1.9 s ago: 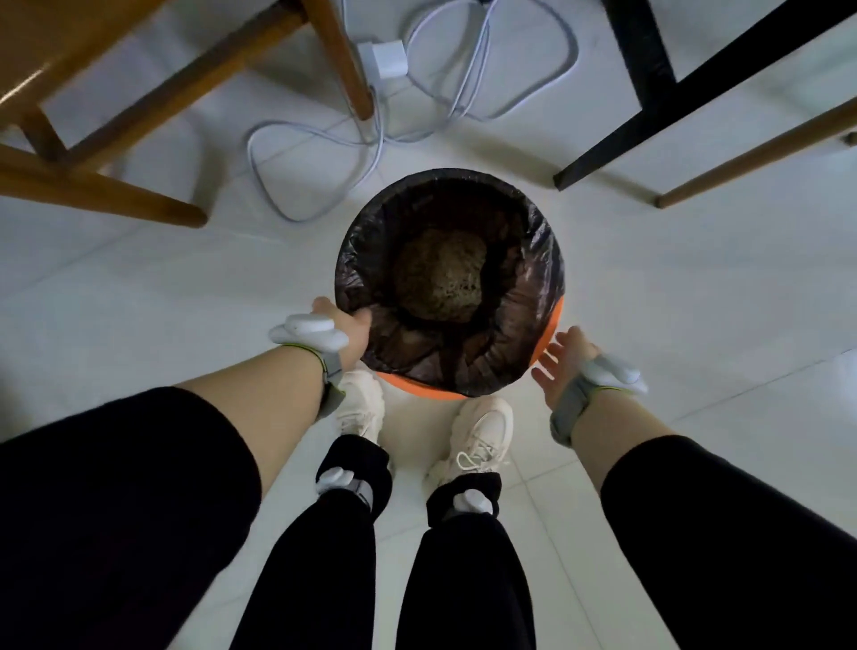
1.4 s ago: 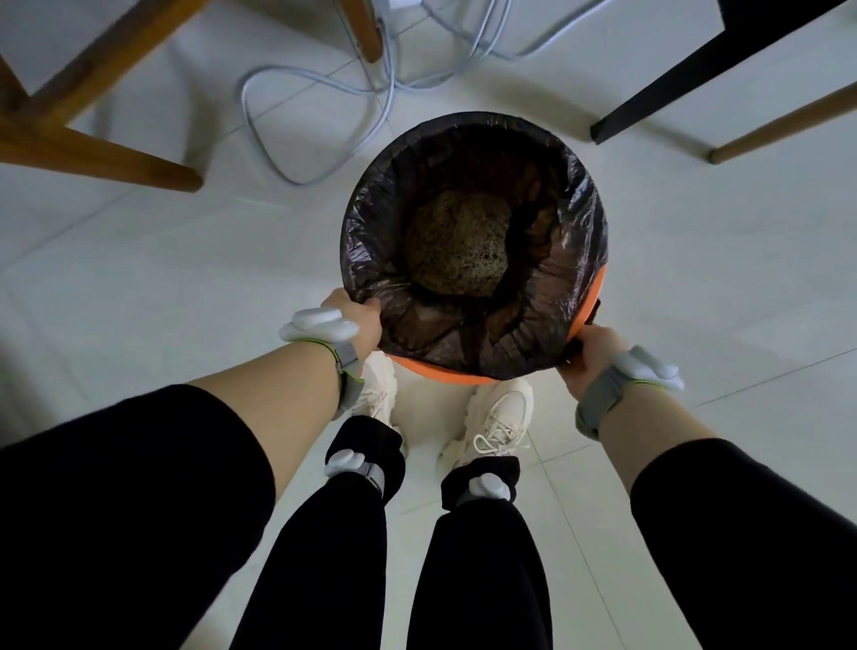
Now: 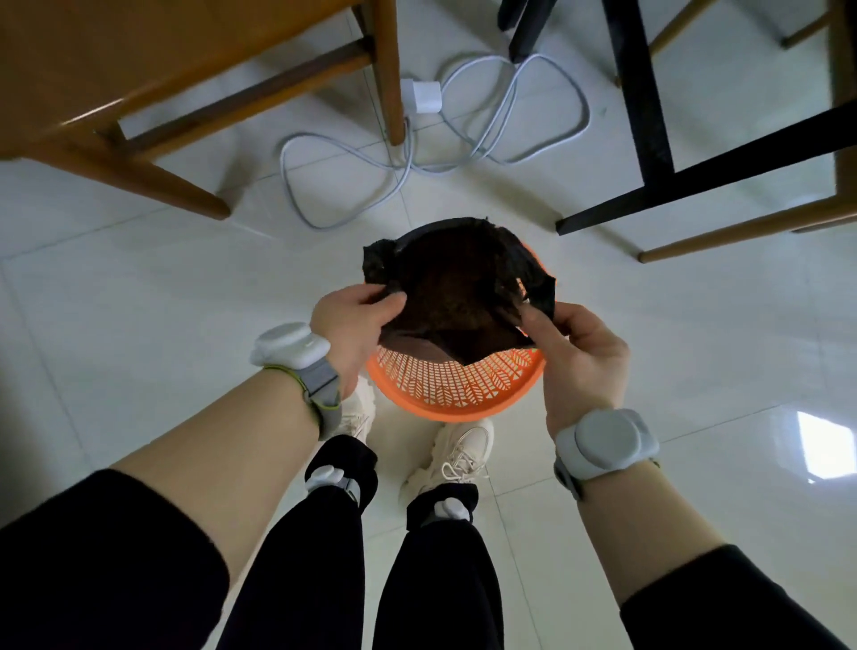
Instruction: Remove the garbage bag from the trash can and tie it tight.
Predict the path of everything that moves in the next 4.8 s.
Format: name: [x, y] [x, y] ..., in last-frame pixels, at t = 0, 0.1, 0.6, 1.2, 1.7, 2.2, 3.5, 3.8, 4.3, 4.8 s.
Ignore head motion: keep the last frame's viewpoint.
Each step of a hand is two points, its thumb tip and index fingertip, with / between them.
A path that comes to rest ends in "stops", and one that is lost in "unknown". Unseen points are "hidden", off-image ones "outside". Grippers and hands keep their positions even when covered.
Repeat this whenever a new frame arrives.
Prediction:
filled dark garbage bag: [455, 291] [457, 291] [477, 319] [440, 326] [436, 337] [435, 340] [440, 356] [432, 345] [423, 340] [367, 364]
left hand: [402, 293]/[400, 287] [398, 280]/[404, 278] [492, 378]/[507, 302] [470, 314]/[476, 323] [447, 310]/[462, 331] [447, 327]/[440, 367] [417, 362]/[428, 347] [383, 359]/[395, 354] [314, 369]/[319, 382] [277, 326]/[283, 338]
right hand: [526, 307]/[528, 312] [534, 311]/[540, 318] [510, 357]/[511, 349] [482, 345]/[470, 310] [469, 344]/[465, 324] [456, 362]/[454, 341] [445, 352]/[425, 338] [491, 342]/[482, 349] [534, 346]/[523, 348] [476, 292]/[443, 312]

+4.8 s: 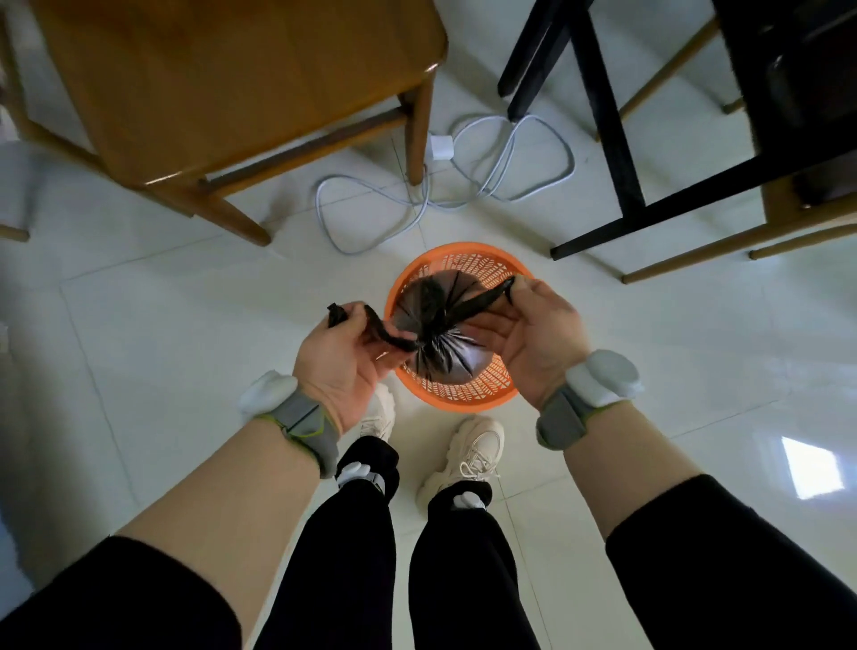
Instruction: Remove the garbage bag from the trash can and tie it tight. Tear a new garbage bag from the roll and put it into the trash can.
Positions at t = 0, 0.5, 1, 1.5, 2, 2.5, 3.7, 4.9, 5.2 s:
filled dark garbage bag: [443, 326] [321, 333] [307, 295] [336, 326] stops
left hand: [362, 308]/[372, 314] [201, 217]/[201, 219] [228, 290]/[239, 287] [345, 222]/[357, 229] outside outside unknown
right hand: [513, 280]/[492, 293] [432, 167]/[411, 178] [334, 272]/[325, 270] [447, 232]/[431, 219] outside outside unknown

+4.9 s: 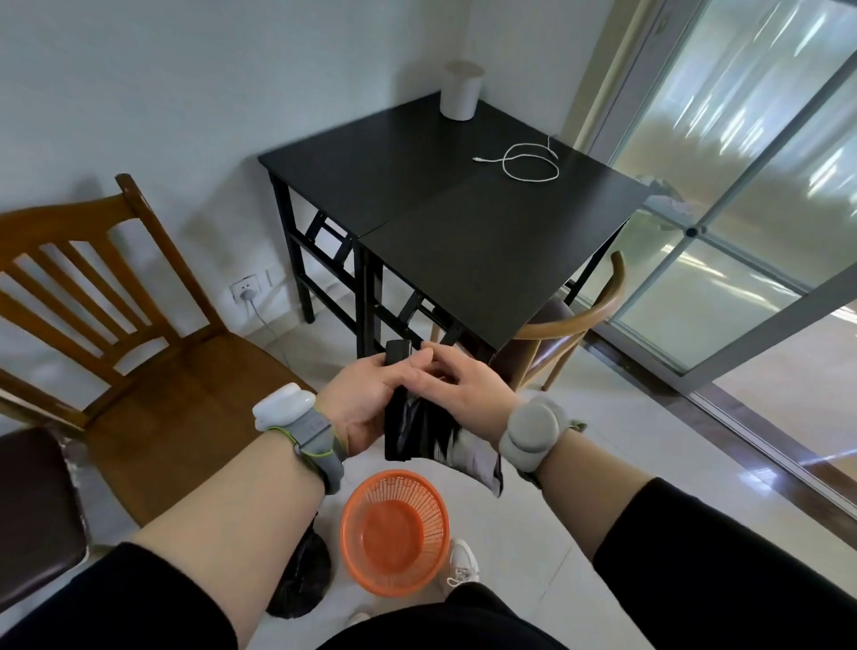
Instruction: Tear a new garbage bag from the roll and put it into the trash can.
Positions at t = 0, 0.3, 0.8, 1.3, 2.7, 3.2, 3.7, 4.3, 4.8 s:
roll of black garbage bags: [398, 399] [393, 400] [468, 376] [532, 379] [495, 300] stops
new black garbage bag: [453, 442] [453, 430] [516, 435] [553, 422] [558, 351] [534, 371] [461, 486] [388, 565] [472, 580]
left hand: [431, 356]/[439, 368] [423, 340]/[413, 365] [501, 330]/[495, 368] [562, 345]/[560, 371] [498, 307]/[492, 297] [522, 360]/[520, 373] [451, 466]/[440, 467] [395, 453]/[384, 504] [498, 514]/[500, 516]
right hand: [399, 371]/[408, 345] [452, 364]/[462, 384] [536, 343]/[550, 368] [564, 359]/[565, 374] [555, 327]/[557, 325] [538, 303]/[522, 326] [459, 418]/[450, 425] [428, 476]/[443, 502] [480, 456]/[489, 488]

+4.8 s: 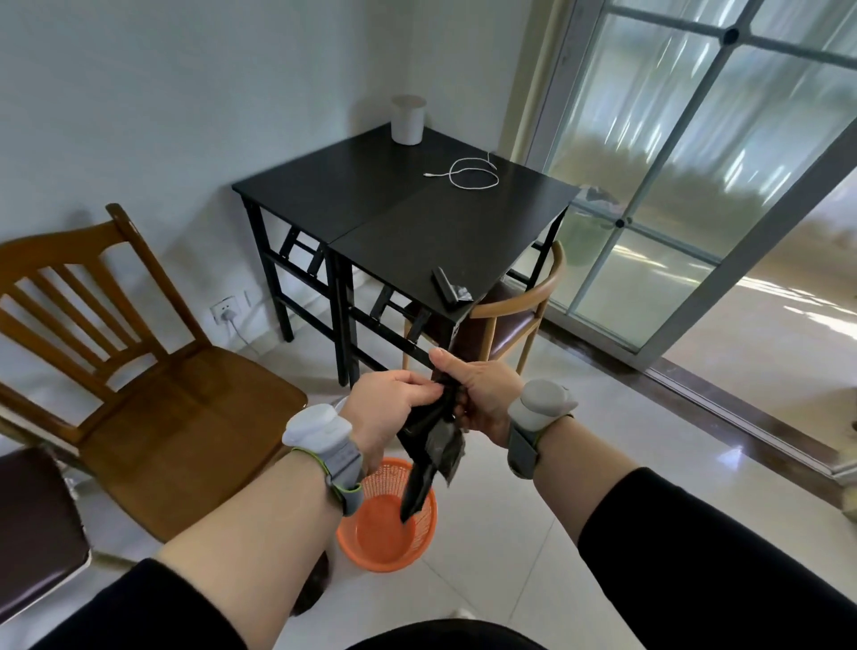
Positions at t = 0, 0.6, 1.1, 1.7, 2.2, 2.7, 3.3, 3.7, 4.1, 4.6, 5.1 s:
new black garbage bag: [428, 440] [441, 424] [458, 432] [441, 428] [447, 448] [471, 463] [464, 463] [468, 467] [470, 472] [462, 457] [465, 456]
left hand: [442, 389]/[444, 390] [430, 375]/[433, 378] [444, 394]/[430, 380] [419, 364]/[419, 384] [434, 368]/[431, 386] [444, 403]/[443, 391] [452, 420]/[446, 418] [456, 431]/[446, 428] [446, 437]/[452, 424] [460, 410]/[456, 417] [453, 415]/[452, 414]
right hand: [425, 350]/[437, 379] [456, 391]/[455, 390] [486, 382]/[476, 382] [496, 421]/[466, 377] [460, 416]/[462, 411] [459, 411]/[461, 408] [457, 387]/[465, 410] [455, 398]/[460, 409] [449, 413]/[462, 413] [449, 432]/[465, 422] [458, 410]/[456, 410]

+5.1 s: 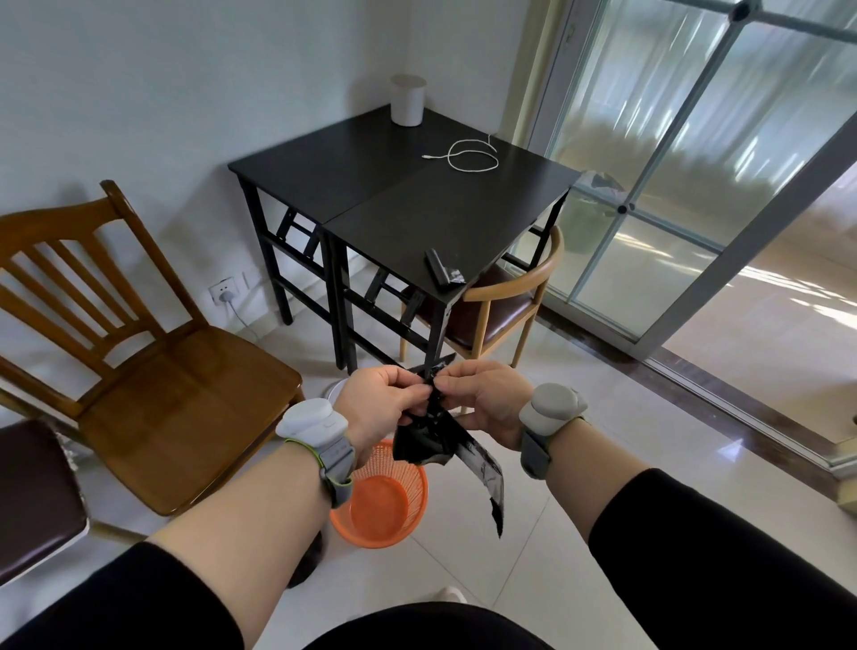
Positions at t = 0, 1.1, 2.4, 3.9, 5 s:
new black garbage bag: [439, 429] [426, 394] [390, 417] [400, 429] [390, 399]
left hand: [429, 389]/[428, 387] [379, 389]/[388, 386] [360, 386]/[362, 392] [374, 356]/[371, 382] [322, 391]/[338, 393]
right hand: [434, 384]/[431, 383] [491, 361]/[475, 374] [406, 359]/[404, 366] [440, 379]/[450, 371] [430, 425]/[420, 409]

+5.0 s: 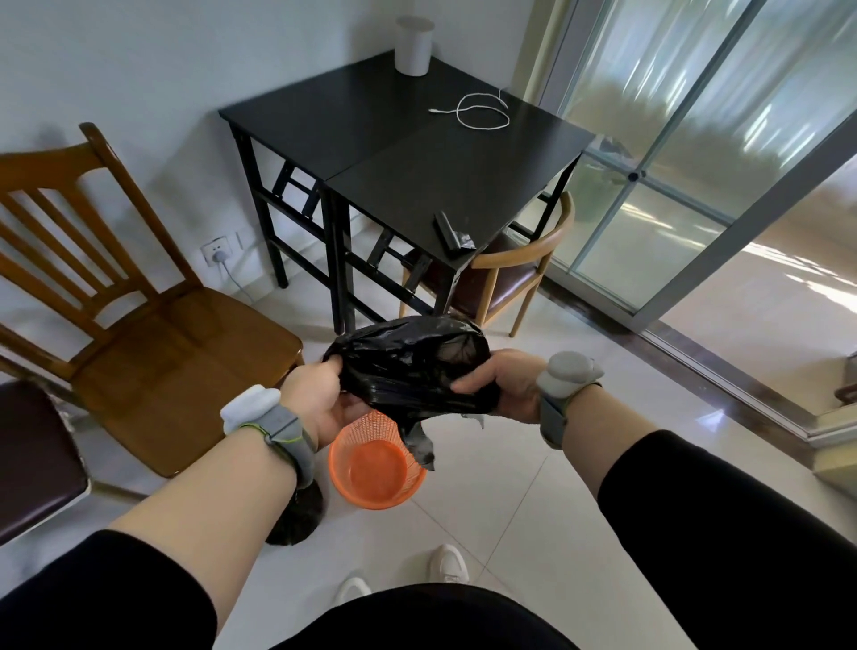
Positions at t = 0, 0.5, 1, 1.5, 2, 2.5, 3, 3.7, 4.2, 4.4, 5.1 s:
new black garbage bag: [410, 367] [393, 370] [390, 368] [360, 391] [390, 396] [422, 381] [429, 388] [404, 413] [384, 433] [374, 442] [360, 454]
left hand: [338, 358]/[355, 361] [341, 351]/[354, 353] [355, 357]/[378, 368] [386, 404]/[382, 402] [376, 386]/[379, 375] [406, 377]/[415, 377] [408, 397]/[415, 396] [394, 461]/[393, 460] [359, 436]/[360, 440] [336, 435]/[345, 434] [326, 444]/[322, 447]
right hand: [453, 395]/[441, 379] [418, 354]/[404, 361] [448, 362]/[434, 362] [386, 397]/[388, 395] [431, 384]/[420, 384] [441, 372]/[436, 393] [438, 374]/[432, 392] [425, 414]/[415, 419] [416, 427]/[409, 427] [409, 417]/[402, 423] [380, 443]/[381, 447]

